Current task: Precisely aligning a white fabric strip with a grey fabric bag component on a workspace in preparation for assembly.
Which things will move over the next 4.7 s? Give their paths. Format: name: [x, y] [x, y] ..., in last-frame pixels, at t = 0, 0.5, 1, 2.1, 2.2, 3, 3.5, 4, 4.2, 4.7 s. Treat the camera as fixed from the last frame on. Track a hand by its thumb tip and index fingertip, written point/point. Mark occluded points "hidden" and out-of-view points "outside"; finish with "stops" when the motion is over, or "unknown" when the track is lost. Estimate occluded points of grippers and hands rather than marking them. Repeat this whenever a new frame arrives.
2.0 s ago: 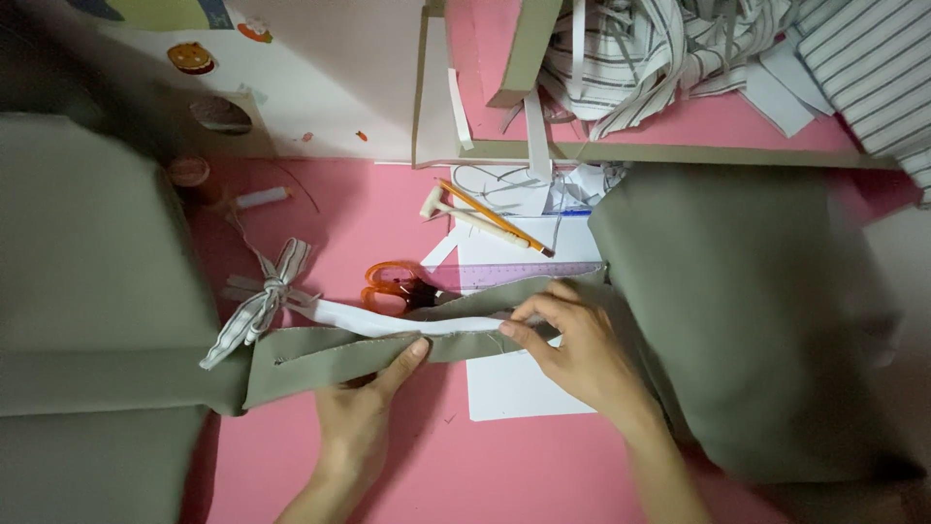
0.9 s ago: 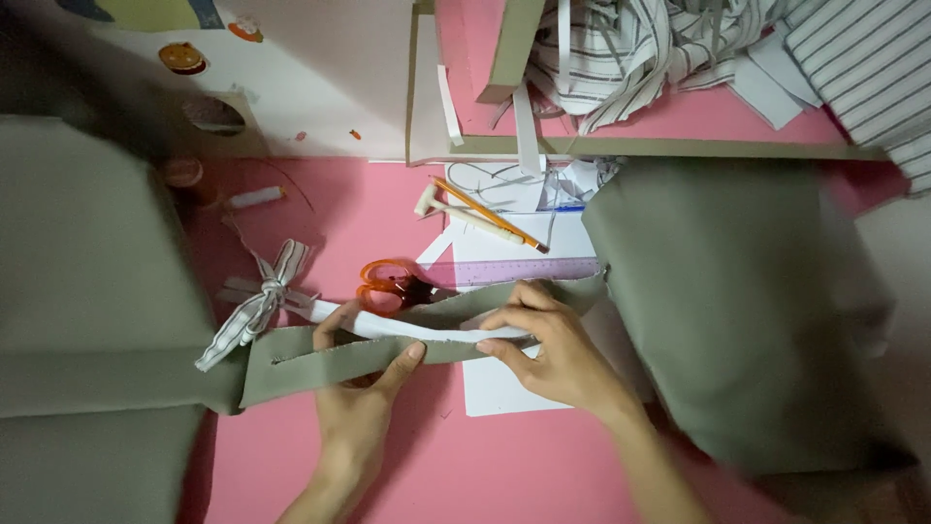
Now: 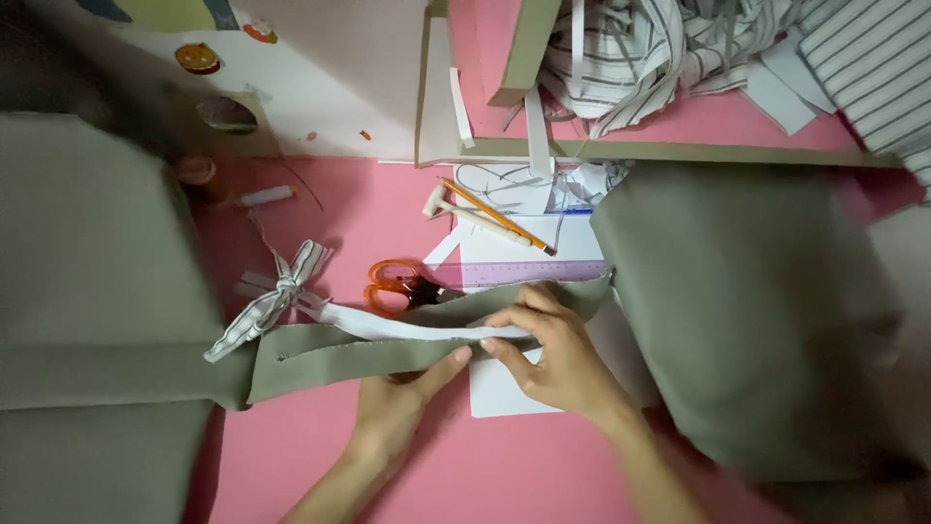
sewing needle with thread: hidden hidden hidden hidden [562, 371] [487, 336] stops
left hand: [464, 349]/[451, 323] [463, 345]/[460, 326] [466, 342]/[456, 322] [461, 334]/[442, 314] [461, 333]/[447, 321] [458, 333]/[446, 317] [456, 330]/[448, 330] [458, 330]/[455, 347] [458, 331]/[453, 342] [458, 341]/[449, 333]
right hand: [488, 339]/[489, 330] [495, 330]/[498, 324] [500, 322]/[497, 312] [619, 397]/[627, 415] [563, 371]/[566, 381] [493, 350]/[487, 345] stops

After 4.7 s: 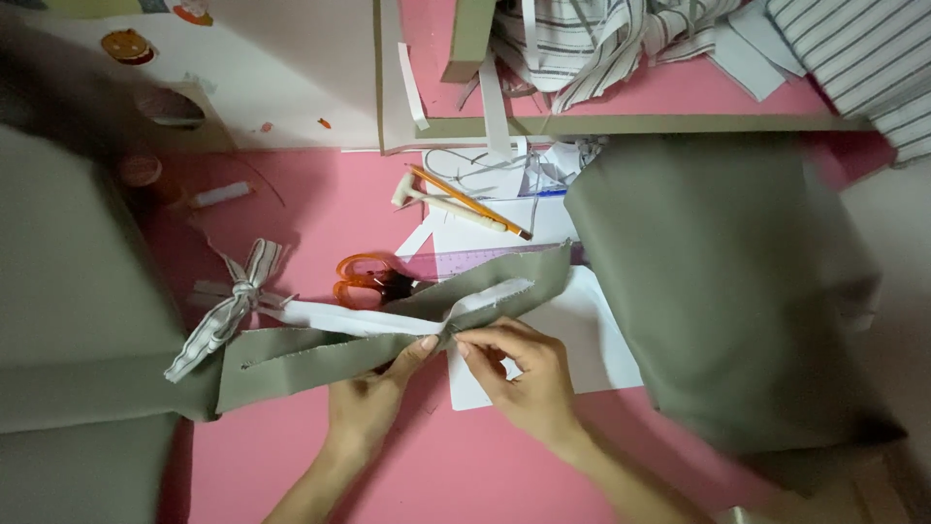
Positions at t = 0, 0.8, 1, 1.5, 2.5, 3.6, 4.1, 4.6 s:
left hand: [431, 337]/[422, 329] [433, 332]/[420, 320] [444, 337]/[418, 304] [423, 319]/[409, 332] [438, 337]/[408, 311] [439, 338]/[425, 323] [434, 337]/[422, 328] [442, 343]/[410, 321]

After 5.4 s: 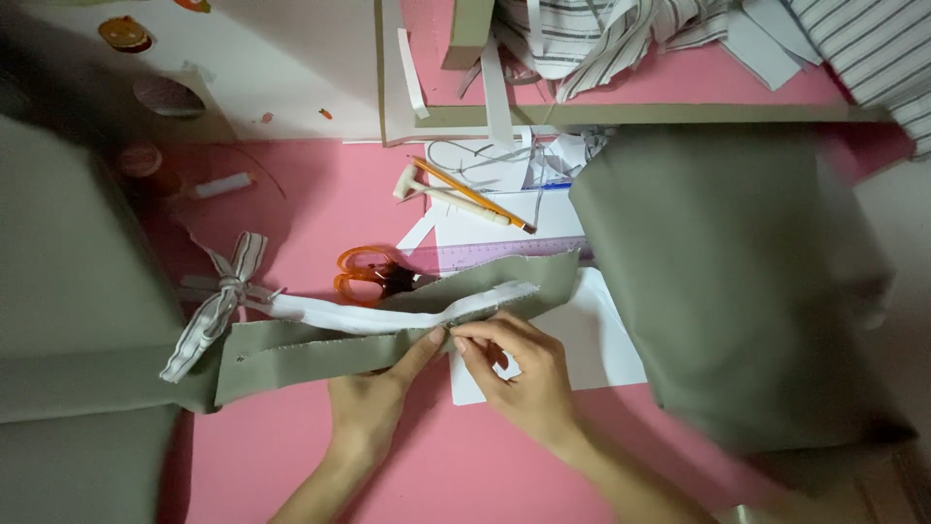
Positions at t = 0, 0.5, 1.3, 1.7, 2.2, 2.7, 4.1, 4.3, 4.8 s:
sewing needle with thread: [451, 329] [450, 328] [448, 326] [452, 327] [451, 327] [454, 333] [482, 215] [518, 201] [589, 149]
left hand: [438, 332]/[421, 320] [437, 330]/[425, 313] [434, 330]/[418, 311] [433, 328]/[413, 311] [434, 330]/[415, 316] [437, 338]/[422, 318] [435, 336]/[405, 307] [435, 336]/[419, 310] [438, 335]/[415, 314]
right hand: [461, 339]/[453, 333] [464, 339]/[453, 330] [465, 341]/[451, 326] [466, 342]/[456, 330] [466, 341]/[455, 332] [464, 342]/[468, 349] [481, 222]/[475, 238] [529, 194]/[523, 209] [579, 164]/[578, 177]

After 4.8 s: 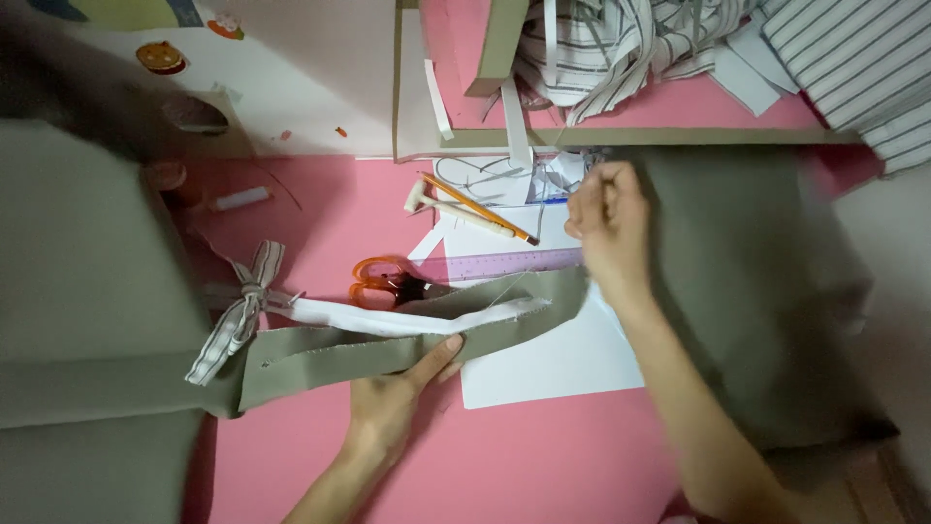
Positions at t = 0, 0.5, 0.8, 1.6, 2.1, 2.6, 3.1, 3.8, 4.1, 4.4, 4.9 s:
grey fabric panel with slit: [406, 354] [410, 349] [412, 346] [410, 339] [414, 347] [412, 359] [414, 353] [414, 347] [415, 348] [414, 347] [425, 345]
left hand: [457, 337]/[433, 319] [459, 339]/[428, 295] [456, 337]/[431, 309] [430, 331]/[415, 301] [396, 317]/[394, 313] [422, 349]/[407, 348] [431, 354]/[409, 350] [422, 343]/[401, 323] [427, 344]/[412, 307] [425, 343]/[409, 320] [421, 336]/[381, 282]
right hand: [584, 180]/[584, 192] [470, 316]/[475, 321] [473, 312]/[480, 319] [478, 307]/[484, 315] [460, 336]/[466, 322] [461, 323]/[465, 324] [462, 324]/[464, 330] [458, 343]/[466, 336] stops

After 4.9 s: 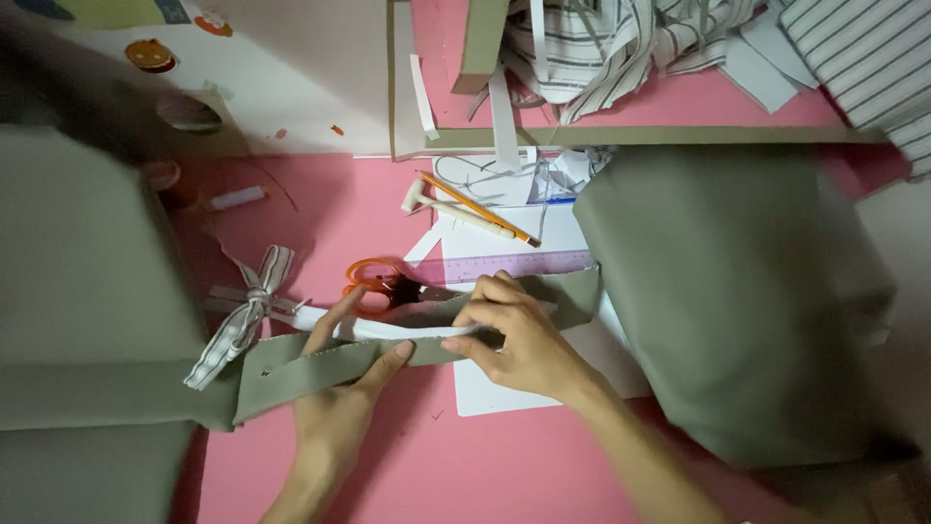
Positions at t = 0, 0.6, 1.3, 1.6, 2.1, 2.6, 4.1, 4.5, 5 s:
left hand: [408, 344]/[369, 286] [416, 353]/[346, 328] [446, 342]/[434, 312] [425, 330]/[408, 317] [423, 333]/[416, 334] [428, 340]/[418, 353] [437, 340]/[430, 353] [447, 352]/[428, 344] [446, 348]/[439, 348]
right hand: [446, 344]/[460, 341] [446, 334]/[462, 330] [455, 337]/[466, 329] [500, 279]/[500, 236] [550, 251]/[554, 192] [491, 303]/[467, 311] [477, 325]/[467, 335] [478, 318]/[470, 328] [485, 319]/[473, 330]

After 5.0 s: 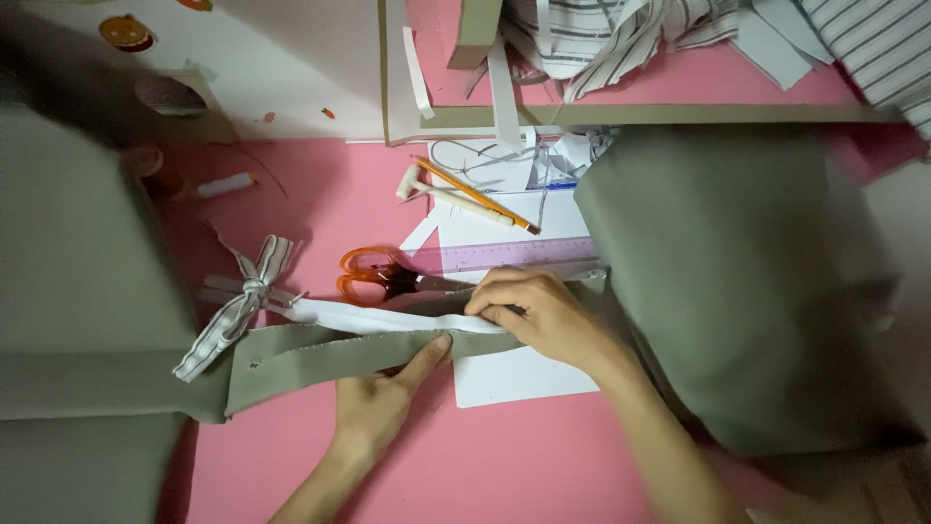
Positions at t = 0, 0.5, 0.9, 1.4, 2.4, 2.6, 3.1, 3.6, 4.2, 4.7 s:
left hand: [444, 338]/[437, 339] [447, 340]/[428, 316] [448, 341]/[428, 337] [449, 345]/[417, 349] [444, 343]/[414, 326] [445, 340]/[418, 340] [445, 341]/[419, 337] [444, 340]/[418, 334] [449, 343]/[426, 351] [448, 346]/[424, 342]

